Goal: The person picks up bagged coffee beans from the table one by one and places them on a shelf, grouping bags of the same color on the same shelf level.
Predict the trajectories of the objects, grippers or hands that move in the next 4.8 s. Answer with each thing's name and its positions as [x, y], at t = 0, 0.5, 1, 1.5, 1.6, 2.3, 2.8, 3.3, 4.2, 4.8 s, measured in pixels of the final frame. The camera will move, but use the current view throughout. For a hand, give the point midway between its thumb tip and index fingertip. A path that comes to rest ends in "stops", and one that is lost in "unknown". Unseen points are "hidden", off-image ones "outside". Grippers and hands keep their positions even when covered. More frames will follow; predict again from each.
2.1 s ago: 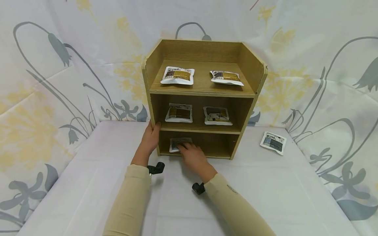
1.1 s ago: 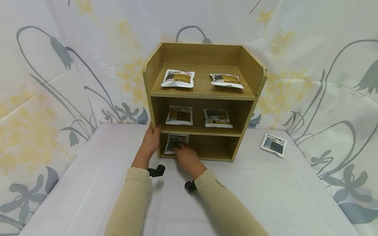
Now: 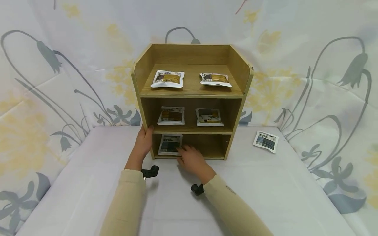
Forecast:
right hand: [179, 154] [186, 154] [194, 155] [204, 157] [205, 158] [216, 159] [225, 158] [232, 155] [240, 149] [245, 147]

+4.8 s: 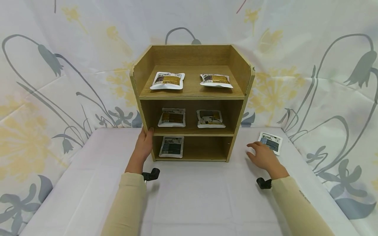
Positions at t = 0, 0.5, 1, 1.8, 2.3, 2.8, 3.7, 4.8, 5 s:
white coffee bag with dark green label: [269, 143] [269, 143] [269, 142] [269, 142] [269, 142] [269, 143] [263, 148] [253, 154] [251, 155]
right hand: [248, 148] [252, 146] [259, 145] [264, 145] [264, 144] [266, 144] [267, 147] [259, 151] [258, 152]

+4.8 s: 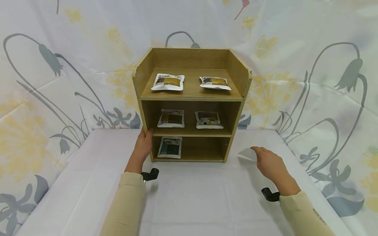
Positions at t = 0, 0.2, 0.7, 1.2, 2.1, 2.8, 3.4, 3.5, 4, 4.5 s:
white coffee bag with dark green label: [250, 154] [248, 155] [243, 157] [233, 159] [214, 156] [206, 152] [205, 149] stops
right hand: [256, 151] [254, 152] [249, 153] [239, 154] [220, 153] [212, 150] [205, 152] stops

